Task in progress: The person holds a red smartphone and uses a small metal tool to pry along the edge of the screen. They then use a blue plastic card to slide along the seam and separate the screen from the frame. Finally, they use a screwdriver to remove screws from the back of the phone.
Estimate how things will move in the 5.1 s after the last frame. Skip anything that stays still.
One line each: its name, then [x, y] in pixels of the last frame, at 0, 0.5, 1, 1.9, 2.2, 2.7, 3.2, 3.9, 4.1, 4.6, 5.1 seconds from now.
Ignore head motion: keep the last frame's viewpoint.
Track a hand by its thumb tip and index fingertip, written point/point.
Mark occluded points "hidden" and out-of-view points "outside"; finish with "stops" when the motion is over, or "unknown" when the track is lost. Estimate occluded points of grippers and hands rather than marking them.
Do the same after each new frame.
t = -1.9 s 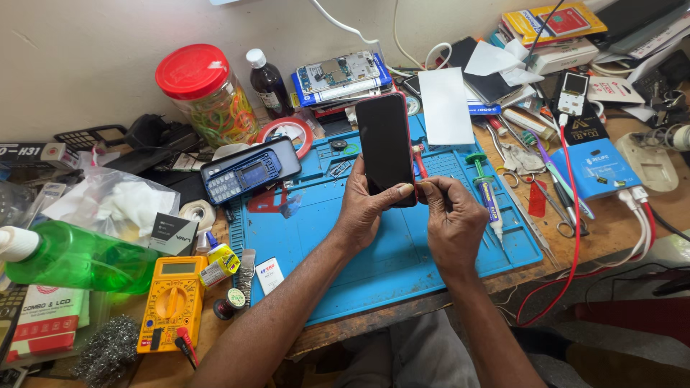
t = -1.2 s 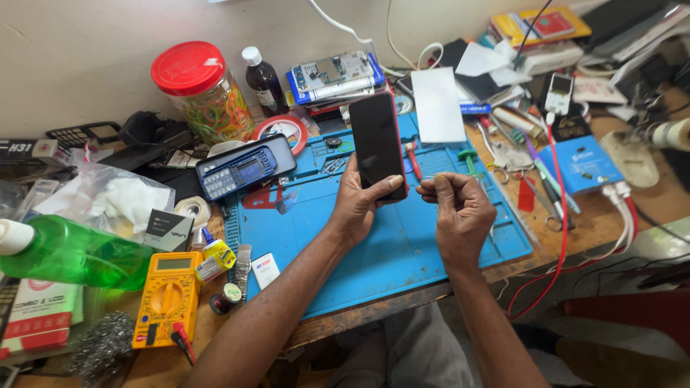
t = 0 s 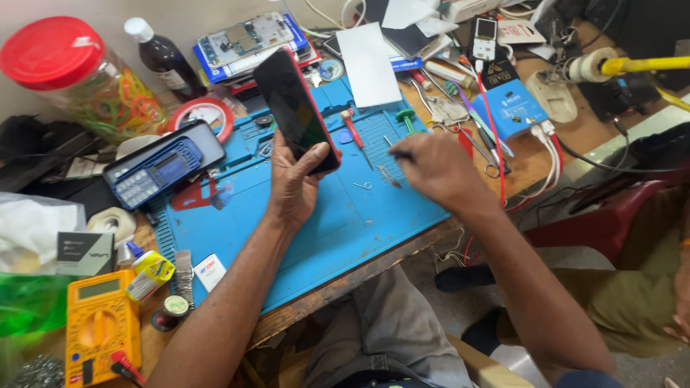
red smartphone: [296, 112] [312, 117] [308, 118] [307, 118] [303, 120] [300, 124] [302, 122] [308, 126] stops
flat metal pry blade: [389, 178] [394, 164] [365, 153] [357, 152] [358, 150] [352, 145] [358, 141] [364, 144] [367, 149] [366, 153] [363, 163]
left hand: [327, 147]/[310, 121] [334, 152]/[322, 118] [329, 152]/[317, 121] [333, 152]/[317, 120] [336, 151]/[309, 117] [336, 147]/[302, 120] [336, 148]/[301, 119] [345, 154]/[299, 118] [345, 157]/[316, 121] [343, 163]/[317, 125] [340, 165]/[320, 131]
right hand: [403, 165]/[395, 156] [400, 170]/[387, 154] [368, 148]/[377, 136] [361, 150]/[373, 138] [358, 150]/[368, 144] [351, 156]/[354, 153] [360, 144]/[369, 145] [374, 141]/[383, 135] [376, 147]/[385, 139] [373, 156]/[382, 149] [364, 168]/[372, 163]

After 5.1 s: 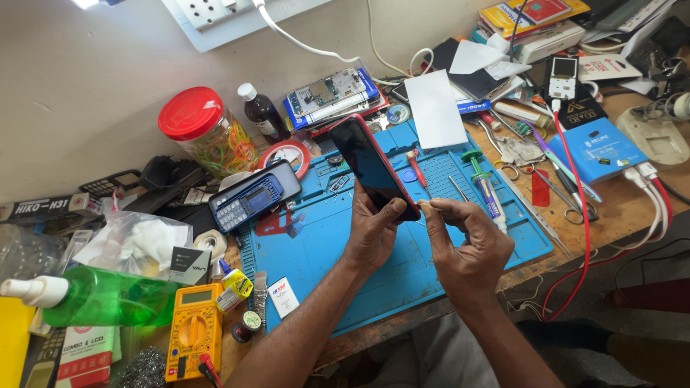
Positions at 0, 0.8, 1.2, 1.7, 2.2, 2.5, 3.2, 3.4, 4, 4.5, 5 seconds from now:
red smartphone: [375, 169] [379, 171] [381, 172] [388, 173] [392, 174] [391, 172] [393, 173] [394, 173] [394, 176] [398, 178] [401, 179]
flat metal pry blade: [425, 204] [428, 207] [427, 212] [433, 216] [437, 218] [438, 212] [438, 214] stops
left hand: [402, 203]/[384, 169] [404, 208]/[392, 170] [406, 208]/[394, 173] [412, 211]/[399, 172] [416, 215]/[403, 175] [415, 211]/[399, 170] [418, 214]/[402, 174] [419, 214]/[404, 175] [418, 216]/[405, 175] stops
right hand: [425, 208]/[435, 203] [432, 208]/[441, 200] [432, 210]/[439, 206] [437, 215]/[446, 214] [443, 219]/[454, 209] [439, 217]/[442, 206] [441, 215]/[444, 212] [443, 216]/[445, 211] stops

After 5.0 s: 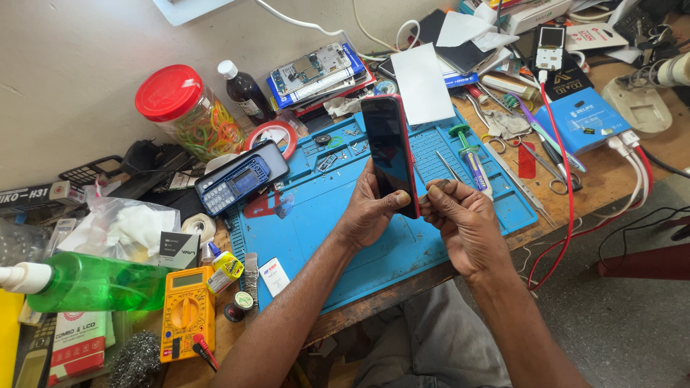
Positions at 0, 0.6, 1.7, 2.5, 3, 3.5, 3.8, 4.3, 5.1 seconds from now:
red smartphone: [389, 156] [375, 146] [368, 146] [356, 148] stops
flat metal pry blade: [425, 194] [423, 186] [420, 180] [410, 172] [406, 163] [410, 161] [421, 162] [415, 163] [413, 162]
left hand: [405, 196]/[399, 153] [402, 182]/[385, 147] [402, 179]/[380, 149] [395, 173]/[368, 148] [389, 168]/[358, 146] [388, 166]/[360, 145] [392, 166]/[363, 140] [392, 170]/[366, 146] [392, 168]/[362, 146]
right hand: [435, 189]/[434, 190] [432, 192]/[436, 185] [427, 187]/[431, 181] [409, 180]/[415, 177] [408, 171]/[414, 161] [410, 166]/[414, 159] [421, 166]/[427, 161] [416, 169]/[423, 164] [413, 169]/[418, 163]

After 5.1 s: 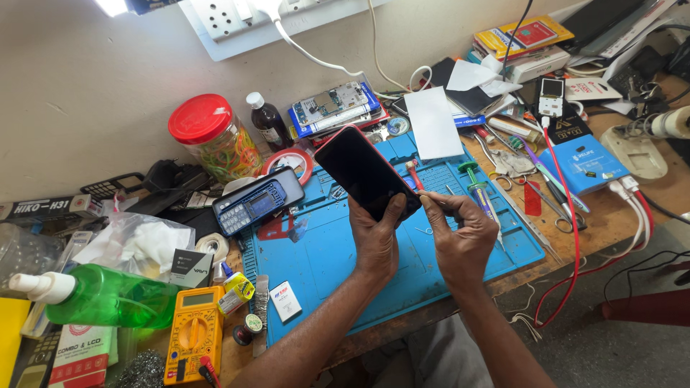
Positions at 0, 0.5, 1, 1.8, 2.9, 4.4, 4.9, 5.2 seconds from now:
red smartphone: [367, 175] [367, 177] [368, 175] [370, 175] [369, 174] [396, 174] stops
flat metal pry blade: [423, 194] [420, 197] [425, 195] [423, 193] [434, 196] hidden hidden [439, 229]
left hand: [402, 199]/[374, 176] [404, 200]/[376, 178] [402, 201]/[370, 174] [401, 198]/[373, 173] [400, 194]/[377, 173] [418, 203]/[401, 177] stops
right hand: [423, 201]/[428, 196] [416, 207]/[420, 202] [424, 200]/[429, 194] [425, 199]/[430, 192] [439, 193]/[445, 183] [433, 208]/[427, 202] [431, 208]/[429, 199] [434, 207]/[432, 196]

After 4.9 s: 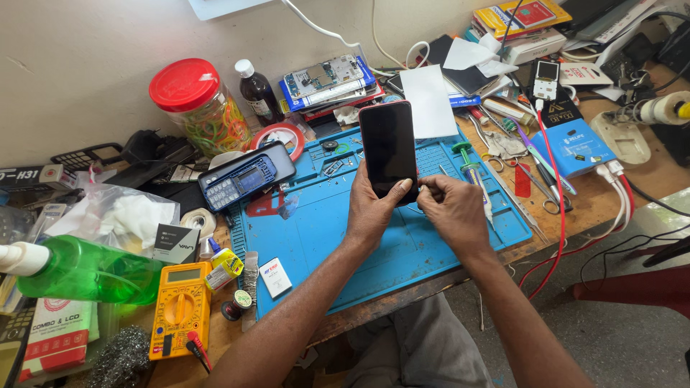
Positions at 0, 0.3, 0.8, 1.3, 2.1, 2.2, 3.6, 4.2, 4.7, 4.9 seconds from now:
red smartphone: [389, 152] [389, 152] [392, 155] [392, 155] [394, 147] [394, 144] [388, 204] [394, 202] stops
SIM ejector pin: [416, 211] [416, 211] [416, 211] [416, 211] [416, 211] [416, 211] [432, 193] [413, 173] [393, 188] [392, 189]
left hand: [410, 181]/[391, 157] [410, 182]/[393, 159] [412, 187]/[394, 157] [410, 187]/[393, 163] [379, 164]/[399, 149] [359, 156]/[401, 145] [364, 210]/[379, 198] [397, 207]/[390, 195] [398, 201]/[390, 196] [399, 200]/[390, 197]
right hand: [422, 188]/[420, 180] [426, 187]/[424, 177] [424, 189]/[424, 172] [417, 191]/[420, 168] [419, 193]/[425, 164] [428, 185]/[429, 160] [442, 193]/[434, 185] [420, 181]/[420, 167] [406, 187]/[401, 175] [404, 186]/[399, 176]

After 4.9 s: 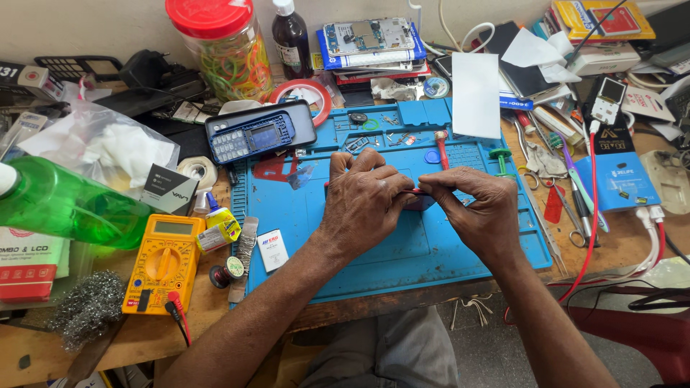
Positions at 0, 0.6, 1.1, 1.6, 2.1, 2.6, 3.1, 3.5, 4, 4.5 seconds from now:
red smartphone: [408, 197] [409, 198] [413, 196] [411, 194] [408, 194] [409, 200] [382, 161] [385, 162] [381, 163] [375, 161]
SIM ejector pin: [416, 189] [414, 188] [412, 185] [412, 183] [442, 186] hidden hidden hidden hidden hidden
left hand: [417, 200]/[408, 195] [415, 198]/[408, 191] [416, 195]/[409, 185] [415, 195]/[408, 187] [408, 196]/[403, 184] [406, 200]/[410, 179] [390, 167]/[384, 142] [393, 170]/[385, 141] [389, 166]/[380, 142] [379, 163]/[373, 146]
right hand: [426, 187]/[424, 175] [426, 189]/[418, 179] [427, 185]/[420, 174] [428, 185]/[419, 175] [451, 194]/[446, 183] [427, 209]/[426, 185] [421, 201]/[418, 188] [415, 203]/[413, 191] [413, 206]/[408, 193] [418, 200]/[407, 189]

